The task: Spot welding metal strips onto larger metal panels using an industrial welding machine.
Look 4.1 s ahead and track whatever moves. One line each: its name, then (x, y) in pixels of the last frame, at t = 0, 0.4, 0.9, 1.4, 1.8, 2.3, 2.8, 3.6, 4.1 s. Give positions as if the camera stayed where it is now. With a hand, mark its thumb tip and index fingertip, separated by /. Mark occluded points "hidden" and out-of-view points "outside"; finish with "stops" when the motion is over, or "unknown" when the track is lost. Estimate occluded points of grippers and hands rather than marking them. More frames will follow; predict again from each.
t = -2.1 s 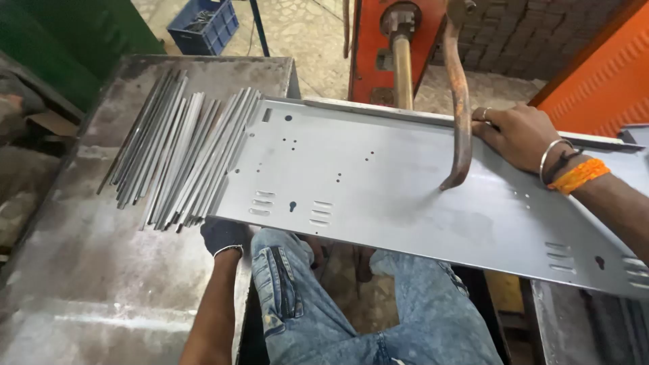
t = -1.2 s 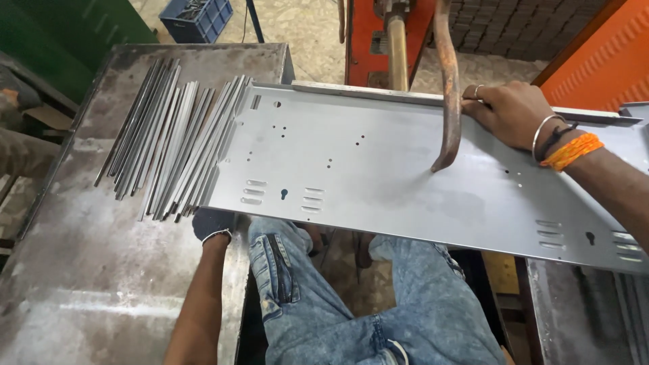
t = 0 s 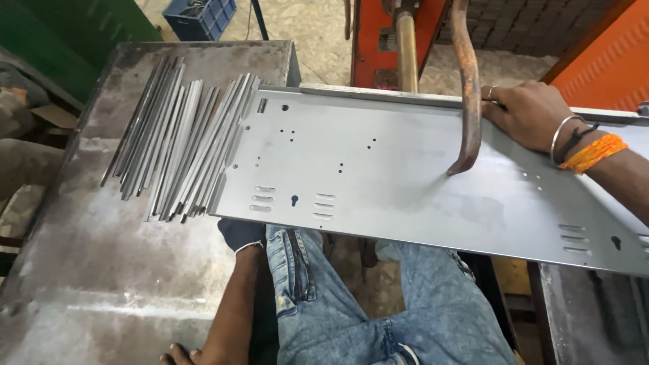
grey vented metal panel: (441, 177) (438, 177) (432, 172) (431, 169) (442, 172) (438, 164) (437, 171) (428, 171) (423, 174)
long shiny metal guide bar: (441, 99) (445, 100) (439, 96) (438, 93) (443, 94) (432, 90) (440, 94) (436, 92) (430, 90)
thin metal strip: hidden hidden hidden hidden hidden hidden hidden (160, 102) (389, 138)
left hand: (257, 209)/(249, 204) (224, 199)/(233, 186) (220, 187)/(232, 177) (228, 172)/(247, 174) (232, 185)/(225, 184) (242, 196)/(238, 196) (233, 196)/(231, 195) (86, 210)/(88, 201) (259, 162)/(253, 154)
right hand: (482, 107)/(480, 97) (479, 109)/(482, 100) (468, 104)/(479, 100) (470, 102)/(478, 98) (480, 102)/(481, 91) (484, 104)/(488, 103) (486, 101)/(496, 101) (470, 91)/(470, 86) (458, 84)/(467, 83)

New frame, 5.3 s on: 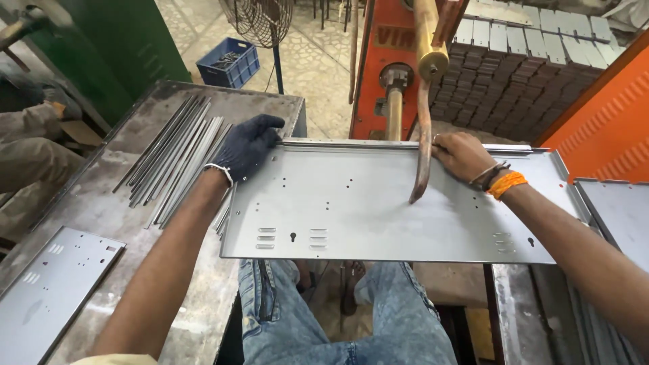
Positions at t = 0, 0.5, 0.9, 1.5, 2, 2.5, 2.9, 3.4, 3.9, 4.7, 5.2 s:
grey vented metal panel: (401, 203) (402, 202) (394, 207) (388, 209) (392, 213) (404, 258) (409, 278) (411, 274) (456, 280) (472, 289) (538, 299)
long shiny metal guide bar: (406, 144) (404, 146) (407, 145) (413, 149) (414, 152) (422, 187) (427, 202) (428, 203) (465, 204) (478, 214) (525, 219)
thin metal strip: (401, 149) (399, 150) (403, 148) (412, 153) (413, 156) (420, 192) (425, 207) (426, 207) (464, 209) (477, 219) (523, 224)
left hand: (274, 133)/(278, 124) (282, 145)/(286, 137) (279, 147)/(289, 136) (282, 144)/(287, 136) (279, 150)/(286, 141) (283, 180)/(287, 173) (280, 198)/(286, 190) (281, 200)/(289, 188) (328, 189)/(329, 181) (352, 192)/(355, 187) (390, 158)/(399, 147)
right hand: (432, 149)/(433, 148) (430, 150)/(425, 146) (451, 152)/(460, 149) (476, 155)/(484, 156) (479, 160)/(492, 164) (498, 202)/(506, 202) (505, 217)/(514, 213) (502, 217)/(512, 215) (469, 213)/(482, 208) (485, 220)/(492, 217) (532, 226)/(544, 225)

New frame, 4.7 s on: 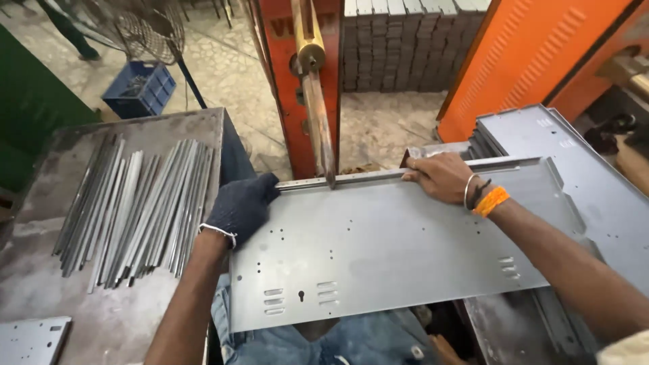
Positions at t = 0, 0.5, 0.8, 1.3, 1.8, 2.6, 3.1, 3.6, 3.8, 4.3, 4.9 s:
grey vented metal panel: (408, 243) (463, 234) (465, 234) (348, 235) (295, 250) (244, 269) (209, 276) (227, 321) (249, 323) (255, 327) (218, 342)
long shiny metal guide bar: (396, 173) (441, 163) (442, 165) (346, 165) (291, 179) (264, 185) (245, 197) (249, 230) (277, 238) (275, 247) (385, 235)
thin metal strip: (396, 178) (441, 168) (442, 170) (345, 170) (291, 184) (269, 189) (250, 201) hidden hidden hidden hidden
left hand: (273, 190)/(275, 184) (290, 149)/(302, 133) (293, 162)/(308, 148) (229, 191)/(216, 179) (273, 195)/(267, 172) (273, 196)/(261, 194) (248, 202)/(235, 198) (257, 241)/(242, 240) (273, 252)/(257, 255) (280, 264)/(261, 257) (209, 284)/(213, 278)
right hand: (406, 176)/(412, 171) (448, 168)/(459, 163) (450, 168)/(469, 169) (393, 161)/(398, 152) (361, 170)/(374, 168) (348, 175)/(354, 168) (368, 179)/(362, 175) (356, 205)/(358, 198) (361, 210)/(364, 199) (327, 237)/(322, 219) (425, 239)/(428, 227)

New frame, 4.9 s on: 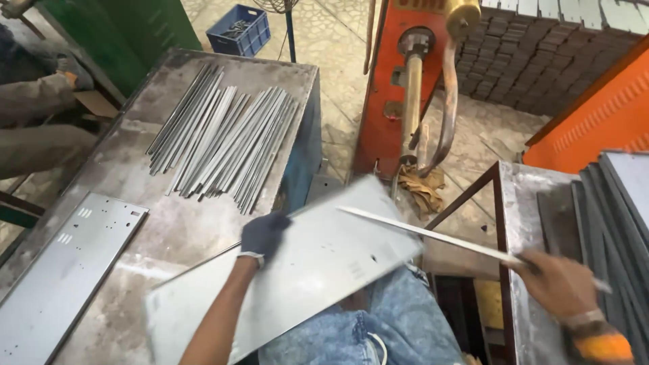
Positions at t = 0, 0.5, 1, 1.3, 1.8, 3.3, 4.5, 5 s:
grey vented metal panel: (289, 276) (181, 287) (178, 293) (199, 256) stops
grey vented metal panel: (631, 188) (631, 188) (631, 188) (631, 188) (631, 188) outside (498, 168) (468, 224)
long shiny metal guide bar: (467, 246) (415, 245) (396, 259) (355, 245) (619, 301) outside (532, 234) (532, 181)
left hand: (284, 224)/(288, 221) (144, 264)/(141, 266) (136, 288)/(133, 287) (274, 209)/(284, 205) (484, 239)/(487, 239) (569, 287)/(568, 296) (500, 244)/(499, 245) (405, 217)/(406, 213)
right hand: (513, 267)/(519, 257) (460, 279)/(468, 278) (426, 279)/(436, 276) (395, 265)/(404, 265) (585, 276)/(602, 284) outside (532, 240)/(539, 222) unknown

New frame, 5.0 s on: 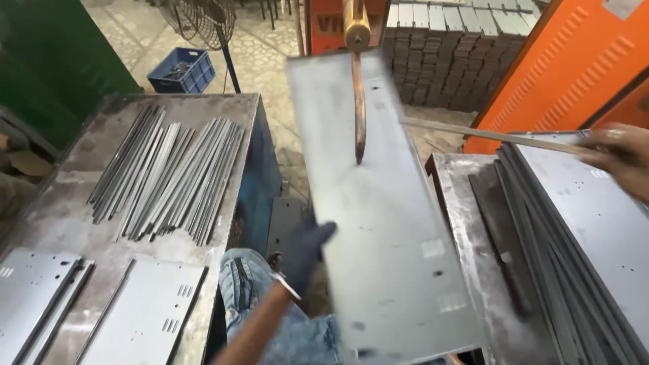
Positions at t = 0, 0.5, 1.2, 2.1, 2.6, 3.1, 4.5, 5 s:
grey vented metal panel: (383, 218) (340, 180) (342, 184) (350, 172) (347, 176) (353, 185) (343, 189) (345, 187)
long shiny metal guide bar: (431, 167) (424, 128) (340, 126) (361, 121) (359, 127) (346, 127) (336, 130) (337, 129)
thin metal strip: hidden hidden hidden (204, 272) (196, 261) hidden (335, 135) (336, 134)
left hand: (332, 225)/(336, 220) (209, 169)/(207, 165) (228, 151)/(226, 134) (209, 227)/(203, 229) (199, 268)/(197, 268) unknown

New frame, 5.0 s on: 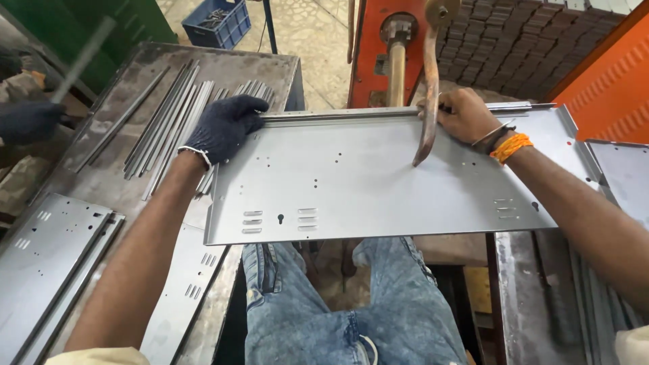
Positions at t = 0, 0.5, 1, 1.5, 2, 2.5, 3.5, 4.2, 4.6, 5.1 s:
grey vented metal panel: (393, 177) (392, 179) (391, 179) (382, 186) (425, 235) (427, 245) (450, 243) (487, 251) (490, 255) (539, 263)
long shiny metal guide bar: (396, 109) (395, 112) (399, 110) (404, 116) (442, 160) (448, 164) (452, 167) (487, 175) (495, 176) (529, 180)
thin metal strip: (393, 116) (392, 118) (398, 116) (403, 121) (441, 165) (446, 169) (451, 173) (486, 182) (493, 181) (526, 186)
left hand: (261, 122)/(264, 108) (262, 120)/(268, 110) (263, 122)/(269, 113) (269, 118)/(271, 113) (290, 158)/(302, 145) (297, 159)/(305, 147) (311, 159)/(317, 151) (345, 160)/(347, 150) (351, 163)/(353, 153) (399, 125)/(405, 119)
right hand: (434, 115)/(423, 110) (431, 114)/(430, 113) (437, 115)/(441, 111) (464, 121)/(470, 119) (506, 171)/(510, 170) (510, 178)/(515, 175) (467, 172)/(474, 167) (490, 180)/(501, 179) (496, 182)/(513, 187) (544, 187)/(562, 191)

